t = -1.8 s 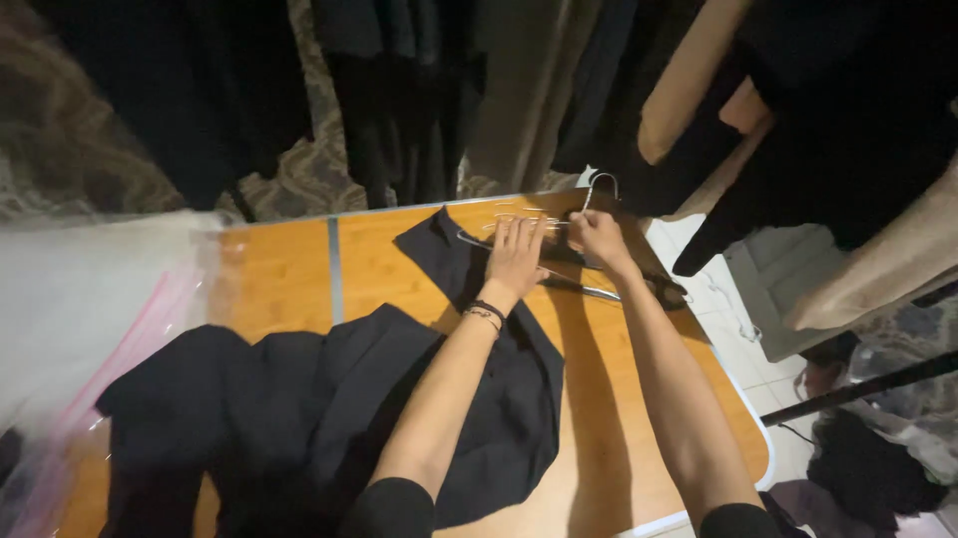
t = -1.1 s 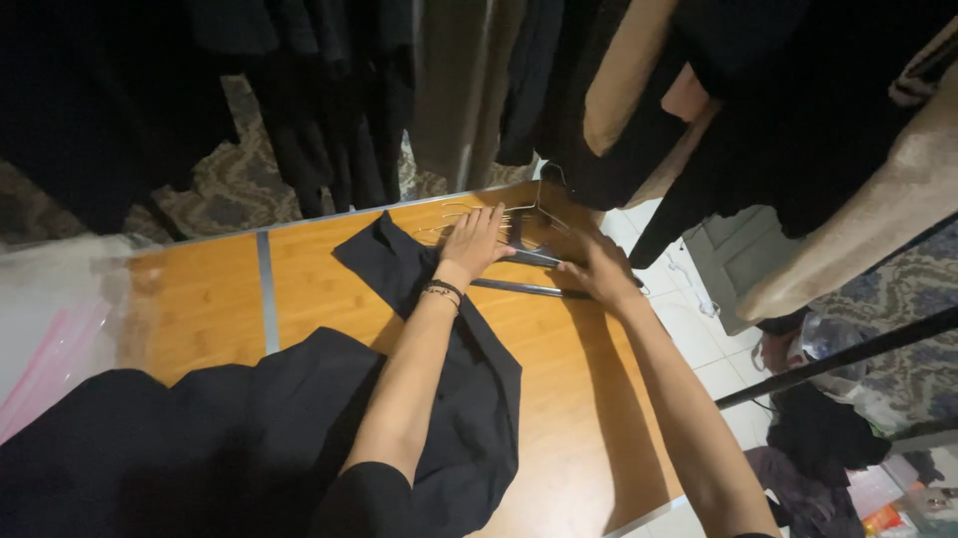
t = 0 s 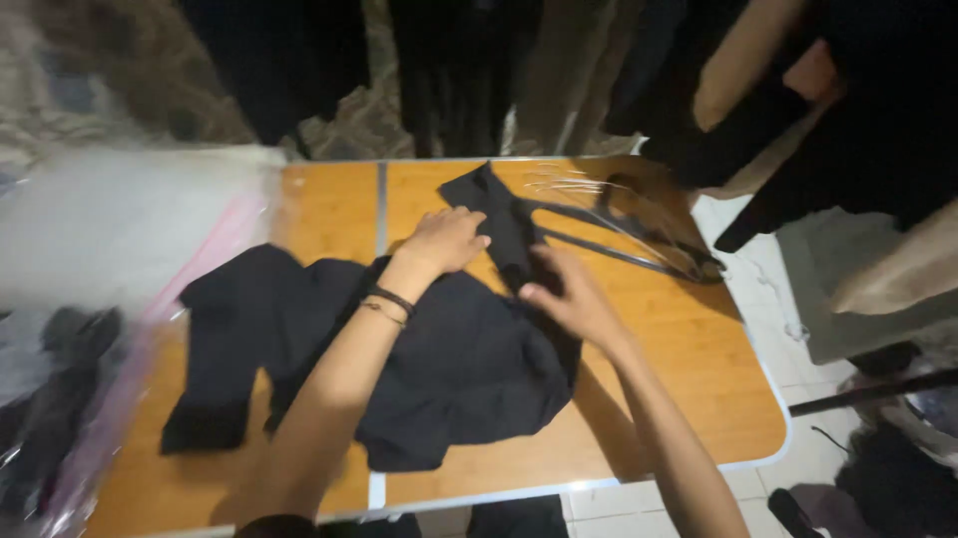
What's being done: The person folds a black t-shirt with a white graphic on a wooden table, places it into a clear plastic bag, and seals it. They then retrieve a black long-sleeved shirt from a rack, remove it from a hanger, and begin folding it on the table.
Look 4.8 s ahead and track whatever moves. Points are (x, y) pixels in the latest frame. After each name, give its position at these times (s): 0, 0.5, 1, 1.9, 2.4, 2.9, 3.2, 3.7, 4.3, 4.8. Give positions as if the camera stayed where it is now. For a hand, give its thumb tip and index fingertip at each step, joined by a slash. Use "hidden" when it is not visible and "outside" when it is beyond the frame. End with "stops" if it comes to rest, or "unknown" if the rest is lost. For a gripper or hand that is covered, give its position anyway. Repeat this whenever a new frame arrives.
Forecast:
black long-sleeved shirt: (412, 351) (313, 383) (273, 411) (391, 447) (479, 402) (533, 386) (455, 366) (390, 398) (447, 365) (455, 355)
left hand: (482, 247)/(477, 220) (319, 425)/(305, 336) (307, 414)/(306, 393) (326, 361)/(340, 334) (407, 404)/(401, 339) (426, 442)/(404, 371) (384, 373)/(375, 358) (391, 365)/(372, 328) (318, 311)/(305, 282) (360, 363)/(305, 295)
right hand: (528, 293)/(543, 249) (450, 352)/(460, 305) (430, 363)/(448, 303) (560, 383)/(569, 337) (695, 321)/(665, 294) (695, 279)/(681, 272) (654, 274)/(646, 256) (548, 342)/(534, 318) (765, 313)/(730, 309) (608, 384)/(614, 312)

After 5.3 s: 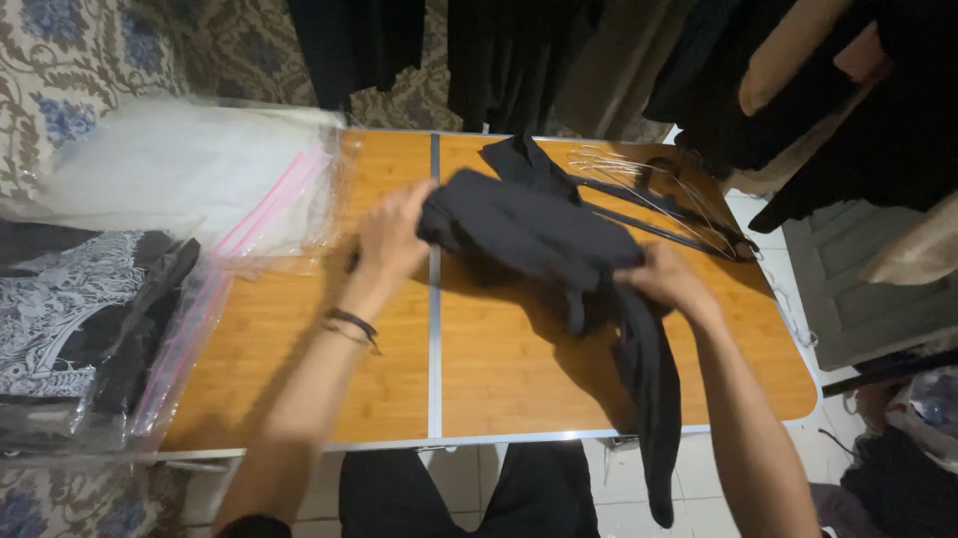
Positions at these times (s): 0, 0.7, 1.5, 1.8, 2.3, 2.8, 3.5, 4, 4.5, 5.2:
black long-sleeved shirt: (546, 239) (476, 226) (465, 291) (468, 283) (473, 308) (469, 321) (450, 333) (453, 332) (465, 326) (470, 339)
left hand: (426, 224)/(437, 182) (317, 229)/(360, 181) (325, 385)/(354, 337) (313, 375)/(336, 328) (308, 427)/(341, 377) (306, 430)/(338, 379) (313, 469)/(335, 413) (385, 337)/(380, 297) (386, 340)/(380, 309) (446, 311)/(445, 285)
right hand: (619, 278)/(633, 265) (663, 247)/(639, 199) (620, 434)/(642, 372) (694, 374)/(686, 347) (724, 413)/(699, 404) (782, 366)/(737, 378) (655, 298)/(669, 295) (601, 278)/(605, 289) (643, 218)/(676, 218) (629, 234)/(643, 244)

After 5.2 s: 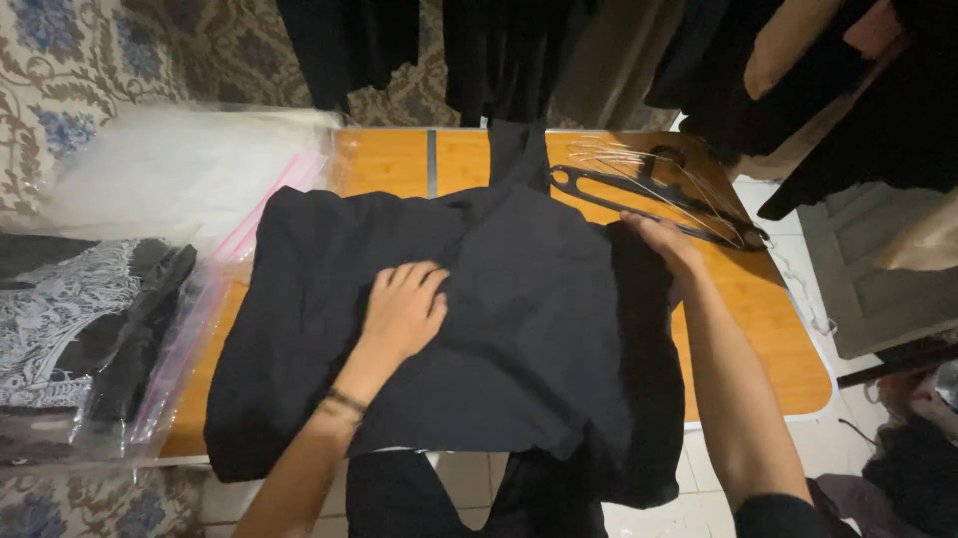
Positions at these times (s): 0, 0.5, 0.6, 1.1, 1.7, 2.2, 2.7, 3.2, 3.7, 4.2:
black long-sleeved shirt: (464, 329) (469, 310) (473, 314) (469, 323) (448, 330) (444, 324) (436, 329) (433, 322) (459, 328) (484, 321)
left hand: (437, 301)/(436, 275) (463, 282)/(456, 257) (463, 281)/(455, 257) (456, 282)/(453, 267) (468, 255)/(466, 238) (473, 265)/(473, 250) (471, 273)/(471, 258) (477, 269)/(476, 250) (372, 209)/(372, 187) (344, 189)/(335, 186)
right hand: (623, 219)/(639, 228) (679, 174)/(667, 177) (687, 178)/(686, 186) (643, 213)/(678, 197) (525, 191)/(557, 178) (588, 48)/(595, 61) (542, 149)/(559, 149) (545, 106)/(557, 101) (601, 212)/(613, 196) (667, 195)/(675, 205)

